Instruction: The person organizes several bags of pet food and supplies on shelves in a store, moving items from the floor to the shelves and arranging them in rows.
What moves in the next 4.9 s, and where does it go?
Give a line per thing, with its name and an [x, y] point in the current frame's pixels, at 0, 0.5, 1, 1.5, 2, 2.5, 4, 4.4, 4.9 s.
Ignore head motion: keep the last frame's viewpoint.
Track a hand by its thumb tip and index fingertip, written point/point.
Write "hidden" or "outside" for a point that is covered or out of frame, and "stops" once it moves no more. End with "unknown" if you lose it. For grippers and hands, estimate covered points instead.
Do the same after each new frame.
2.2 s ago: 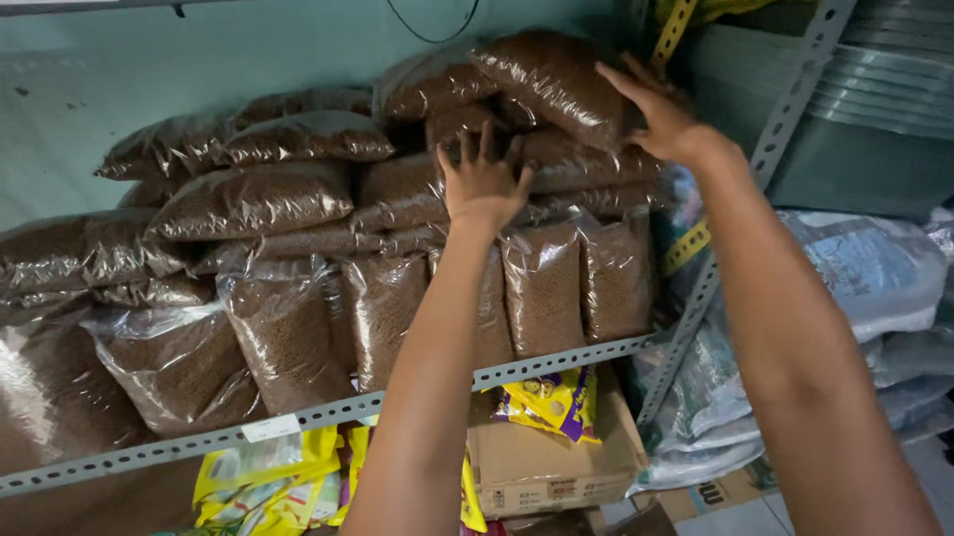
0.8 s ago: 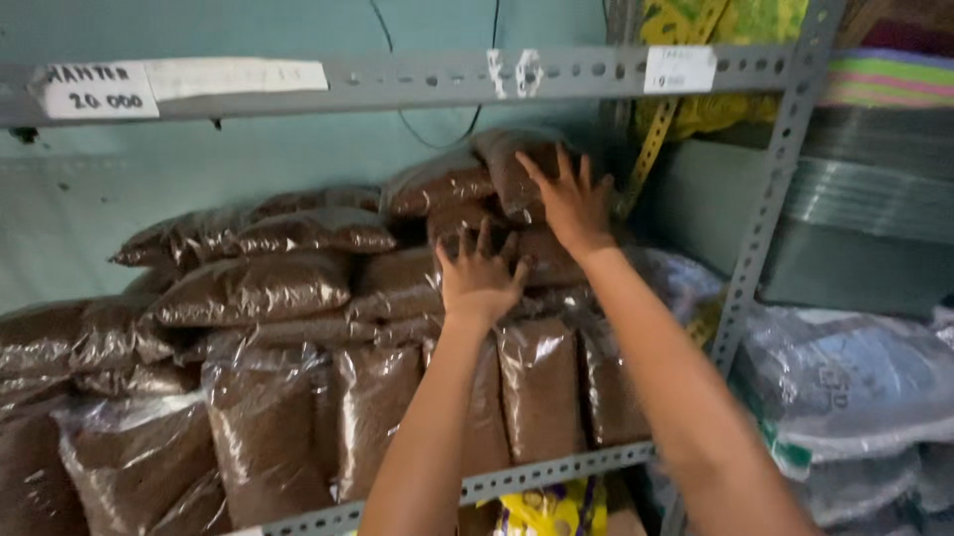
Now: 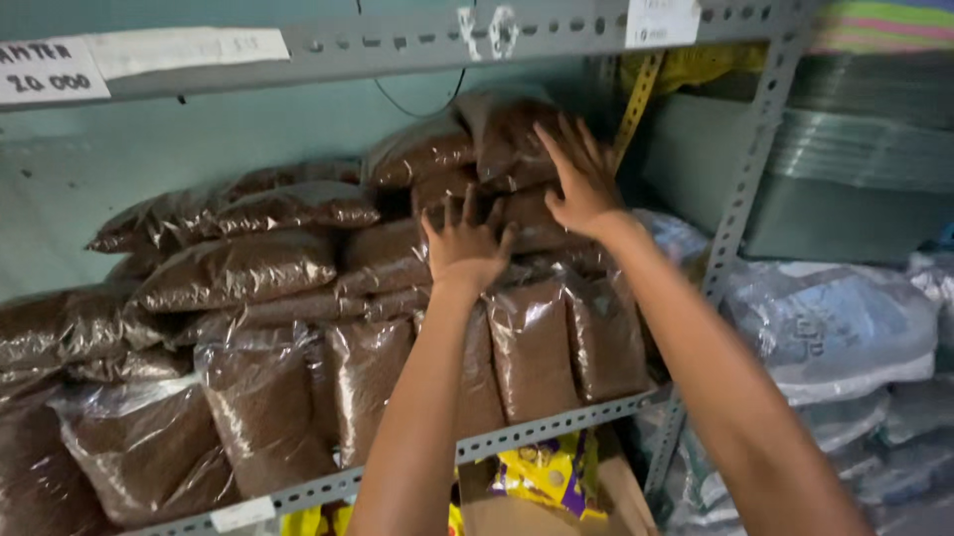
left hand: [514, 228]/[501, 205] [512, 267]/[492, 239] outside outside outside outside outside outside outside
right hand: [550, 188]/[535, 122] [566, 257]/[566, 207] outside outside outside outside outside outside outside

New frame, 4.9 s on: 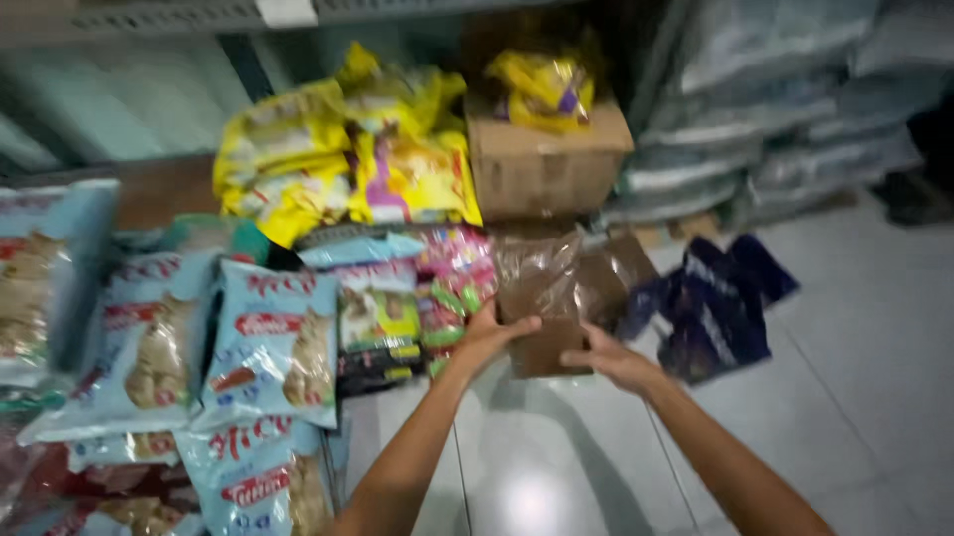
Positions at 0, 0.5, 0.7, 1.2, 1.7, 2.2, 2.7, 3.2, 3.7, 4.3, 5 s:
clear bag of brown feed: [540, 302] [510, 112] outside outside outside outside outside hidden hidden hidden hidden
left hand: [552, 324]/[515, 293] [448, 130]/[419, 93] outside outside outside outside outside [426, 172]/[473, 176] [518, 312]/[518, 305] [564, 411]/[548, 388] [688, 354]/[680, 325]
right hand: [533, 358]/[555, 318] [532, 200]/[553, 142] [570, 38]/outside outside outside outside outside [438, 223]/[430, 204] [519, 335]/[523, 315] [616, 353]/[619, 357] [746, 311]/[752, 314]

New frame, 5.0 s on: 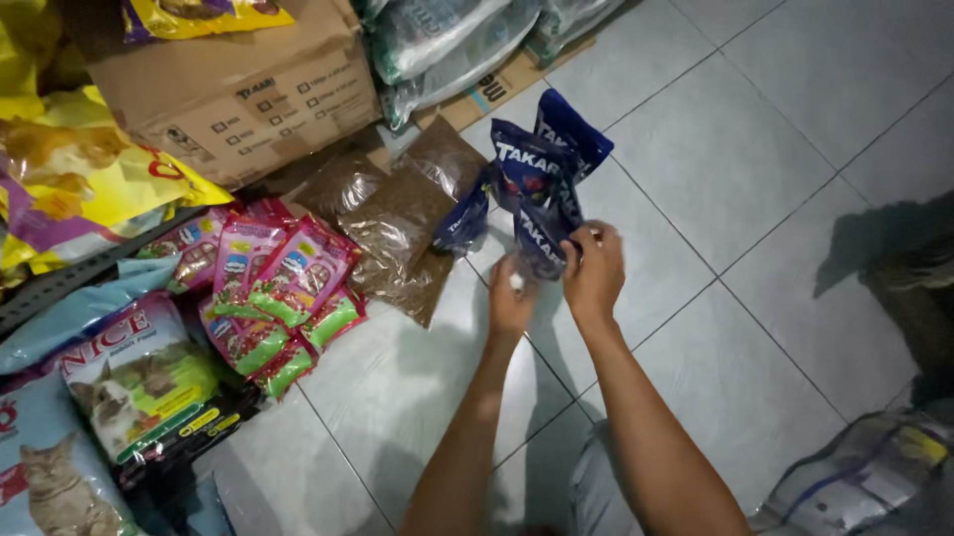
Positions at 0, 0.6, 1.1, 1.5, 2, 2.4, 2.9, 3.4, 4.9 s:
blue Takari fish food pouch: [543, 241] [562, 270] hidden hidden hidden hidden hidden hidden hidden
left hand: [532, 281]/[516, 253] [567, 331]/[511, 275] unknown
right hand: [565, 238]/[572, 239] [647, 264]/[679, 221] unknown

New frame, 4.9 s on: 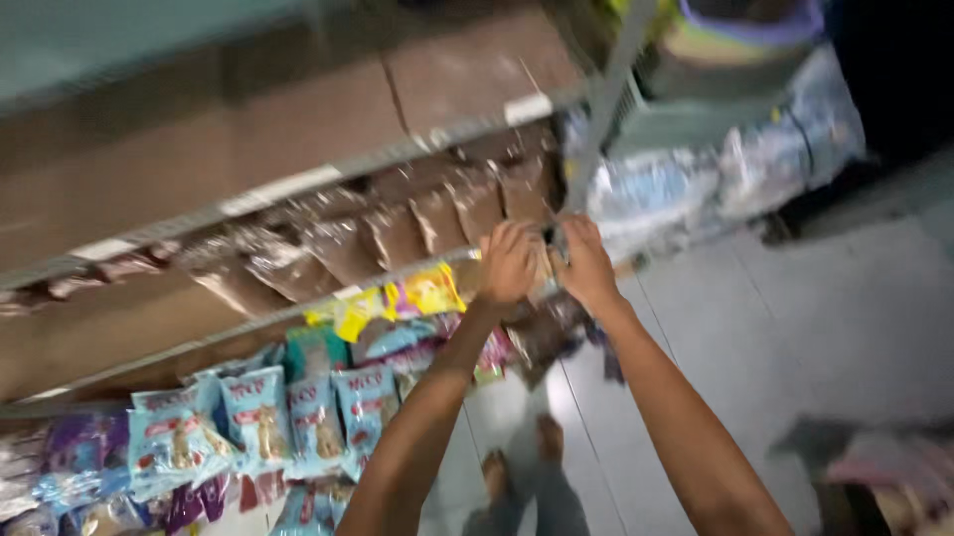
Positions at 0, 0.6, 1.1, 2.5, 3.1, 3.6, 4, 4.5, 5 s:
blue Takari fish food pouch: [619, 364] [619, 364] [625, 364] [589, 353] [481, 270] outside outside outside outside
left hand: [533, 251]/[534, 239] [593, 389]/[597, 380] [619, 382]/[628, 365] [584, 363]/[572, 346] [473, 335]/[477, 302] [452, 51]/[414, 29] outside outside outside
right hand: [551, 250]/[557, 220] [626, 400]/[626, 389] [617, 387]/[630, 383] [609, 353]/[612, 345] [501, 299]/[507, 268] [504, 75]/[519, 84] [498, 70]/[512, 68] stops

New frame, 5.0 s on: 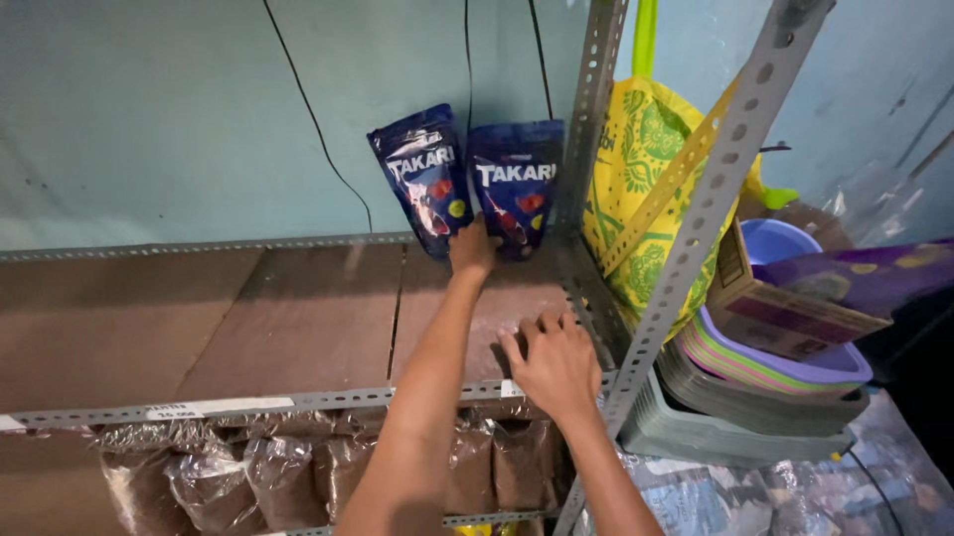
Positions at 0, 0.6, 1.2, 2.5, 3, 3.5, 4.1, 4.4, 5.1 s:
blue Takari fish food pouch: [426, 179] [388, 172] [394, 179] [425, 196] [406, 178] stops
left hand: [500, 238]/[483, 216] [448, 216]/[436, 209] [452, 240]/[387, 222] [490, 256]/[481, 243] [506, 323]/[498, 301] outside outside outside outside
right hand: [500, 334]/[523, 327] [499, 336]/[521, 328] [497, 346]/[522, 341] [491, 343]/[515, 340] [524, 349]/[530, 340] outside outside outside outside

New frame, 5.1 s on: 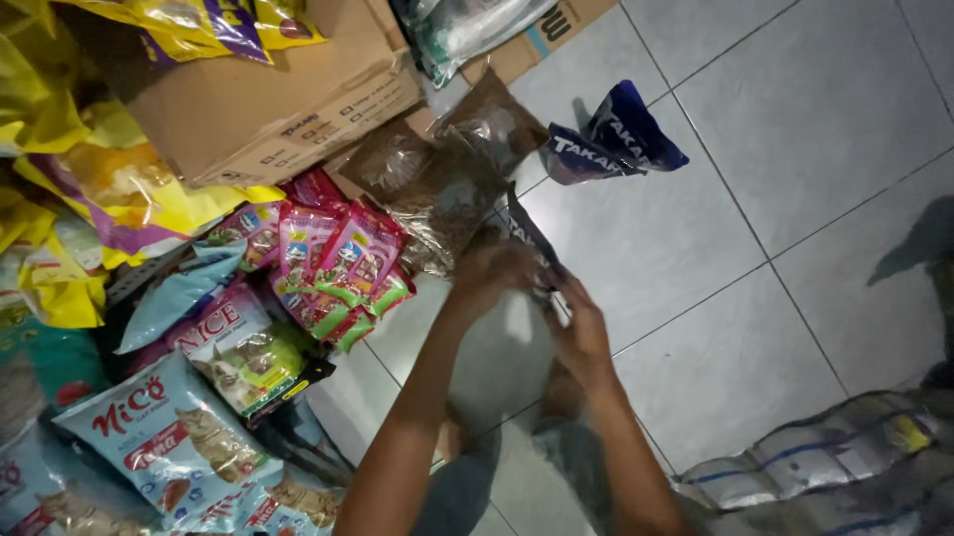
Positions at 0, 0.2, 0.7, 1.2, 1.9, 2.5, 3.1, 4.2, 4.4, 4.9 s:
blue Takari fish food pouch: [532, 250] [541, 253] [546, 214] hidden hidden hidden hidden hidden hidden hidden
left hand: [533, 261]/[533, 270] [507, 264]/[484, 203] [536, 266]/[499, 237] outside/[213, 253] unknown
right hand: [545, 308]/[544, 267] [566, 313]/[565, 268] [590, 342]/[598, 265] outside/[493, 425] unknown

